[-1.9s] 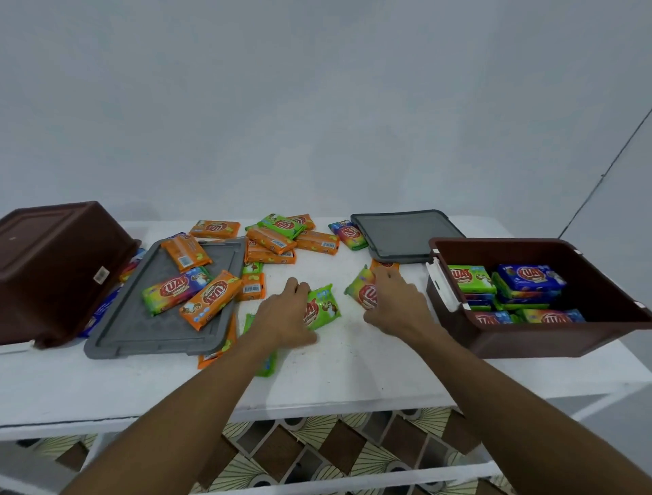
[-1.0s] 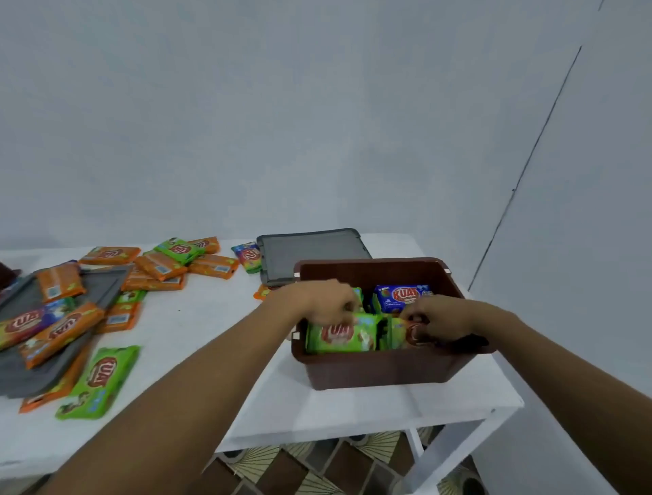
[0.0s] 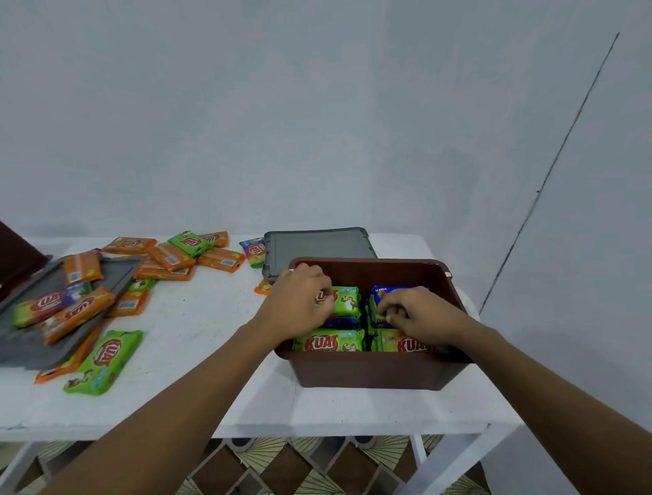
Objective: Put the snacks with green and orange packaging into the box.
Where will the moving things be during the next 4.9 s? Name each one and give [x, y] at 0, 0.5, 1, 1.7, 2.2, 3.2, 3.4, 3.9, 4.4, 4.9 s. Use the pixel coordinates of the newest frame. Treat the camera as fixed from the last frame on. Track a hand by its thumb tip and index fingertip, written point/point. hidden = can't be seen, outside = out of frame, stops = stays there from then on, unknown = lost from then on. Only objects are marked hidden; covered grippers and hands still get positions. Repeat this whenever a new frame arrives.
green snack packet: [104, 361] [104, 361] [100, 363] [207, 332] [211, 320] [400, 296] [399, 295] [399, 294] [399, 293] [406, 293]
orange snack packet: [78, 313] [78, 313] [82, 311] [121, 323] [147, 312] [339, 295] [340, 294] [339, 294] [337, 294] [331, 293]
left hand: [333, 295]/[330, 294] [172, 315]/[172, 304] [58, 337]/[55, 308] [112, 317]/[109, 302] [139, 330]/[159, 288] [341, 305]/[346, 282] [345, 310]/[344, 283] [345, 310]/[348, 273] [354, 303]/[334, 286] [247, 276]/[250, 268]
right hand: [390, 311]/[377, 313] [239, 300]/[233, 294] [101, 389]/[92, 354] [194, 356]/[208, 316] [190, 342]/[212, 304] [403, 312]/[388, 289] [403, 304]/[389, 286] [395, 310]/[381, 277] [384, 303]/[393, 282] [275, 264]/[279, 263]

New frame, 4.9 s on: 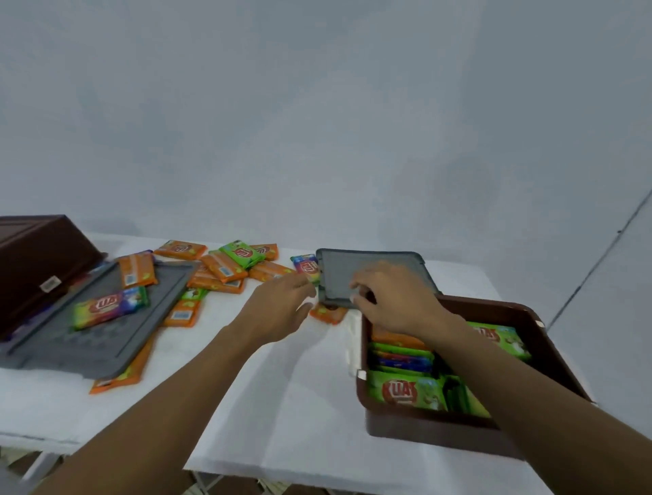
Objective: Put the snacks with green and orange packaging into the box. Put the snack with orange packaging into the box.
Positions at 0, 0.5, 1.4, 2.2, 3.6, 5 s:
orange snack packet: [271, 272] [271, 272] [264, 296] [251, 300] [399, 381] [385, 401]
orange snack packet: [328, 313] [328, 313] [312, 307] [298, 328] [501, 398] [514, 420]
left hand: [313, 301]/[315, 291] [258, 297]/[266, 273] [259, 287]/[261, 296] [248, 287]/[255, 282] [430, 380]/[409, 379] [407, 366]/[421, 316]
right hand: [351, 294]/[352, 291] [277, 318]/[290, 305] [283, 330]/[303, 317] [300, 320]/[296, 306] [510, 401]/[479, 386] [475, 372]/[472, 335]

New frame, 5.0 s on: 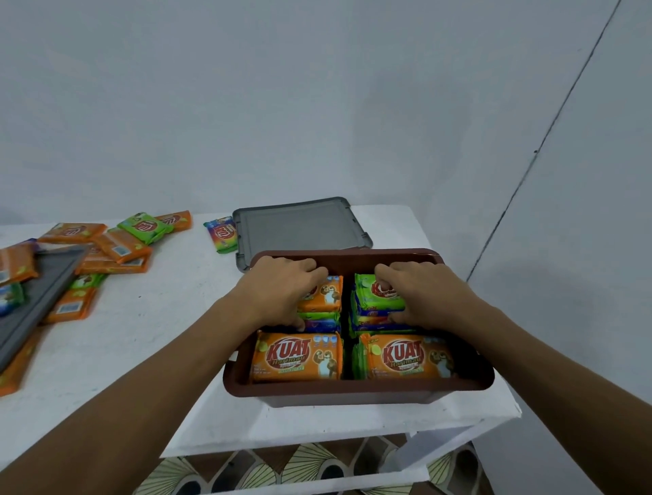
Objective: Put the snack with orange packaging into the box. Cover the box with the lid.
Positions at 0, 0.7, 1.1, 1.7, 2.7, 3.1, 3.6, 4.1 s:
brown plastic box: [354, 329] [354, 329] [354, 329] [354, 329] [354, 329] [358, 348] [353, 317] [351, 316]
gray plastic lid: [301, 230] [301, 230] [302, 235] [303, 184] [357, 295] [356, 303] [351, 277] [350, 278]
left hand: [315, 321]/[328, 268] [311, 240]/[290, 243] [256, 220]/[242, 216] [225, 168]/[225, 170] [266, 272]/[242, 245] [259, 286]/[251, 275] [249, 248]/[256, 266] [263, 264]/[259, 271]
right hand: [381, 316]/[377, 279] [362, 242]/[371, 244] [342, 223]/[345, 212] [373, 149]/[373, 157] [439, 273]/[453, 256] [441, 284]/[442, 284] [429, 260]/[450, 258] [459, 270]/[447, 274]

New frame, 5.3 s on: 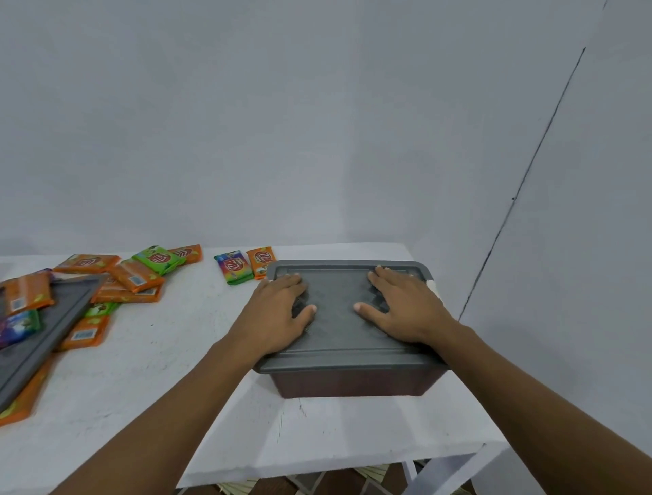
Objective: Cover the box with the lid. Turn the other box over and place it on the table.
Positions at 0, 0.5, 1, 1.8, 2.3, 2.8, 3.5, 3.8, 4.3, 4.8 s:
brown plastic box: [354, 345] [345, 321] [359, 303] stops
gray plastic lid: [349, 312] [345, 292] [354, 273] stops
gray plastic lid: [31, 337] [31, 337] [31, 337] [31, 337] [63, 343] [97, 346] [98, 317] [114, 320] [132, 307] [122, 303]
left hand: [316, 302]/[307, 275] [319, 271]/[309, 250] [289, 274]/[288, 269] [4, 355]/[5, 329] outside outside outside [5, 361]/[18, 325] outside outside
right hand: [357, 303]/[370, 270] [353, 275]/[365, 250] [336, 284]/[338, 275] [84, 355]/[95, 340] [14, 367]/[51, 333] [90, 340]/[112, 325] [86, 294]/[107, 276] [124, 306]/[140, 291] [148, 296]/[167, 288] [12, 310]/[40, 284]

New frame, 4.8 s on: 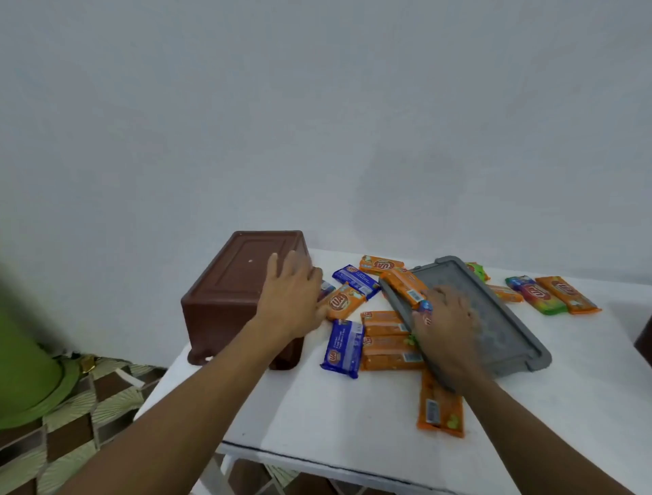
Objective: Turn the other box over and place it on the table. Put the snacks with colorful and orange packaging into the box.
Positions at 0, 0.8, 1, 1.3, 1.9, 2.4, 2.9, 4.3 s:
brown plastic box: [248, 298] [224, 307] [217, 254] [234, 284] [265, 344] [271, 341] stops
rainbow snack packet: [325, 290] [325, 290] [325, 290] [325, 290] [325, 290] [325, 290] [325, 290] [270, 222]
orange snack packet: [341, 301] [341, 301] [341, 301] [341, 301] [341, 301] [341, 301] [341, 301] [325, 244]
left hand: [327, 301]/[318, 265] [217, 335]/[165, 304] [165, 274]/[128, 255] [156, 236]/[135, 201] [204, 279]/[213, 267] [249, 253]/[247, 248] [310, 268]/[311, 266] [278, 231]/[275, 208]
right hand: [416, 311]/[425, 290] [300, 302]/[304, 270] [302, 246]/[310, 220] [331, 237]/[333, 220] [344, 287]/[345, 292] [350, 273]/[349, 275] [349, 295]/[335, 281] [314, 258]/[322, 237]

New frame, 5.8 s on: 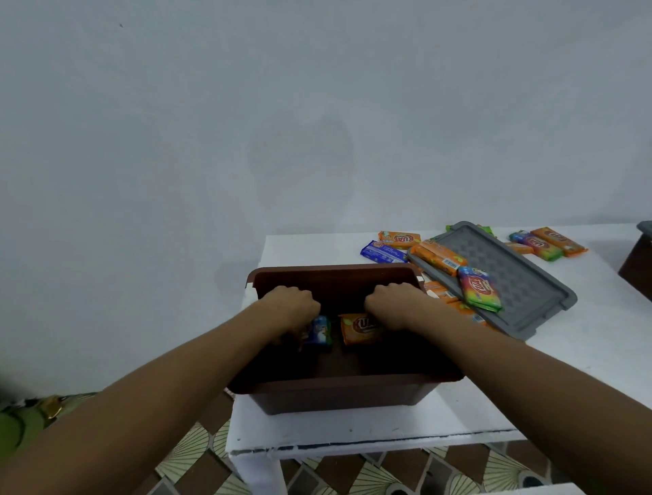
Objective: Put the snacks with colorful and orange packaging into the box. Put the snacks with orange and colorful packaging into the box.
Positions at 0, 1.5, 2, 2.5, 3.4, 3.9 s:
orange snack packet: [438, 257] [449, 249] [405, 217] [311, 307] [301, 376] [301, 376]
rainbow snack packet: [479, 288] [522, 263] [476, 245] [393, 285] [378, 373] [378, 373]
left hand: [303, 343]/[308, 315] [463, 256]/[455, 246] [422, 205]/[418, 213] [325, 300]/[330, 298] [318, 346]/[327, 339] [356, 283]/[361, 281]
right hand: [378, 323]/[367, 310] [510, 265]/[507, 261] [471, 239]/[462, 232] [385, 277]/[374, 267] [365, 336]/[354, 328] [416, 258]/[404, 259]

